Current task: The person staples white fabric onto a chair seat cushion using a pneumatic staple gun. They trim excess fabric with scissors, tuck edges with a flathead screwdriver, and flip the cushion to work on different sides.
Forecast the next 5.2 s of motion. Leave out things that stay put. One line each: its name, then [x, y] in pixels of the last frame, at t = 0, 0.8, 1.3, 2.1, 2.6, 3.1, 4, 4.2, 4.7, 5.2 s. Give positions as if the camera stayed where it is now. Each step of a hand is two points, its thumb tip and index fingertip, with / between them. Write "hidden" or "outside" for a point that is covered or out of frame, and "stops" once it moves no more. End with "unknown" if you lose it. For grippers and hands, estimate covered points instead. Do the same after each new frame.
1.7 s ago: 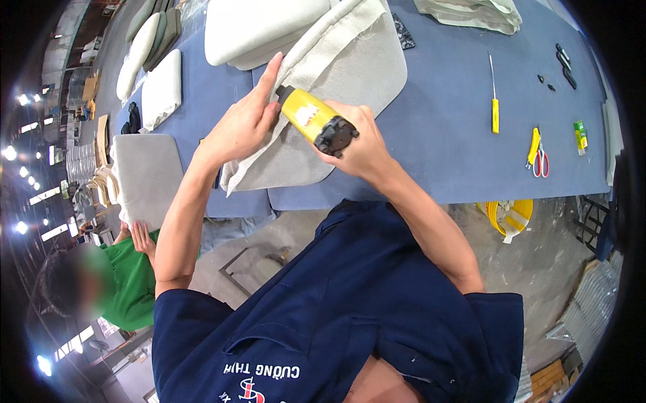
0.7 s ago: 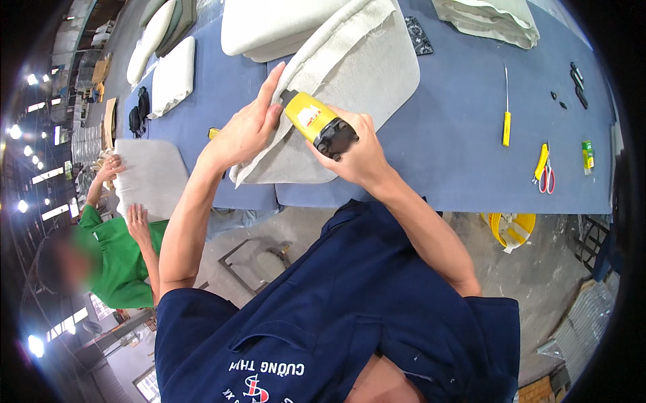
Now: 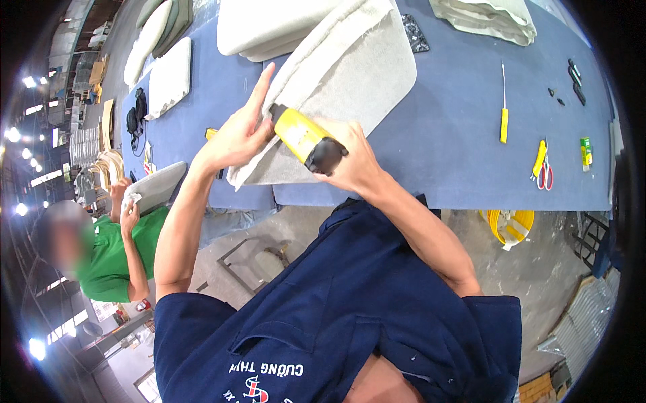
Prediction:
white fabric seat cushion: [333, 86] [336, 88] [347, 103] [340, 103] [343, 108] [347, 113] [339, 118] [341, 120] [333, 116] [331, 117]
yellow pneumatic staple gun: [307, 139] [327, 159] [343, 186] [340, 187] [332, 187] [331, 194] [323, 209] [328, 208] [318, 210] [322, 216]
left hand: [265, 119]/[269, 64] [272, 141]/[272, 110] [294, 165]/[282, 120] [271, 158]/[279, 131] [282, 171]/[271, 131] [281, 181]/[266, 130] [277, 189]/[264, 152] [278, 193]/[267, 152] [278, 195]/[263, 155] [286, 198]/[259, 162]
right hand: [305, 161]/[312, 140] [322, 174]/[319, 151] [337, 196]/[336, 181] [335, 196]/[333, 177] [326, 203]/[325, 180] [324, 205]/[320, 183] [321, 218]/[318, 199] [325, 218]/[322, 199] [320, 214]/[315, 196] [320, 228]/[316, 212]

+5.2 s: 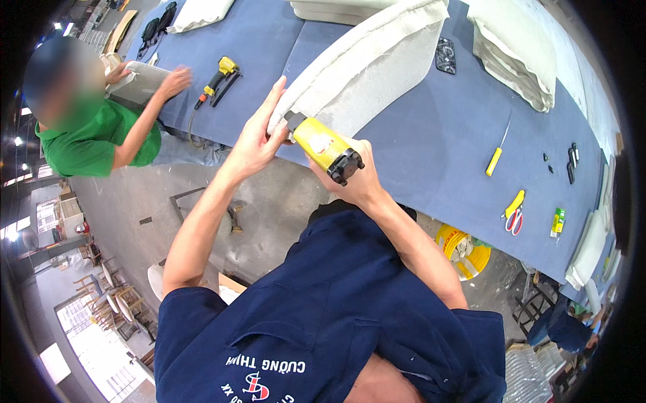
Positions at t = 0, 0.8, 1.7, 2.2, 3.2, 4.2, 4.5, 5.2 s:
white fabric seat cushion: [363, 71] [358, 69] [356, 64] [354, 71] [423, 150] [418, 144] [418, 137] [418, 137]
yellow pneumatic staple gun: [324, 146] [328, 142] [320, 134] [327, 143] [495, 201] stops
yellow-handled flathead screwdriver: [499, 149] [499, 149] [499, 149] [499, 149] [499, 149] [513, 155] [496, 125] [503, 131]
left hand: [291, 124]/[280, 82] [281, 121]/[276, 104] [274, 116]/[270, 99] [284, 123]/[281, 107] [362, 136]/[354, 121] [445, 121]/[450, 105] stops
right hand: [312, 164]/[316, 145] [316, 159]/[317, 143] [308, 152]/[313, 138] [314, 157]/[318, 141] [495, 179]/[465, 158] [503, 144]/[503, 146] [496, 126]/[493, 128] [498, 126]/[494, 130]

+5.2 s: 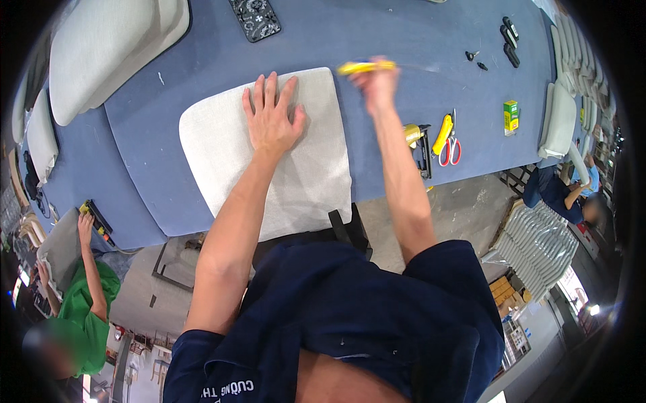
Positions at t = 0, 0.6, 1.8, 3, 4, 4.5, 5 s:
white fabric seat cushion: [273, 156] [272, 157] [269, 164] [273, 159] [279, 164] [292, 181] [294, 180]
yellow-handled flathead screwdriver: [387, 66] [407, 156] [394, 204] [393, 228] [388, 223] stops
left hand: [296, 108]/[292, 80] [302, 93]/[304, 69] [331, 86]/[328, 76] [344, 186]/[347, 178] [342, 185]/[348, 177] [336, 204]/[347, 197] [334, 203]/[346, 197]
right hand: [379, 54]/[376, 58] [388, 138]/[393, 135] [380, 186]/[381, 186] [381, 205]/[377, 202] [379, 200]/[374, 197] [379, 199]/[375, 195] [383, 206]/[377, 202]

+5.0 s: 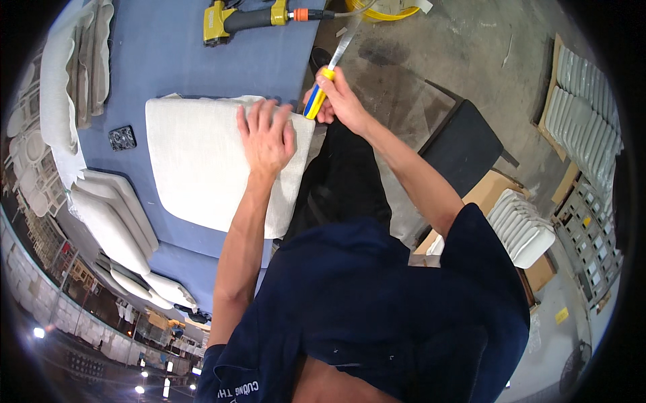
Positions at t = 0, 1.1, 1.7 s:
white fabric seat cushion: [224, 163] [231, 146] [234, 151]
yellow-handled flathead screwdriver: [329, 71] [191, 97] [191, 97]
left hand: [287, 126]/[286, 109] [215, 210]/[210, 215] [267, 235]/[272, 225]
right hand: [331, 63]/[330, 67] [287, 69]/[301, 70] [289, 62]/[289, 65]

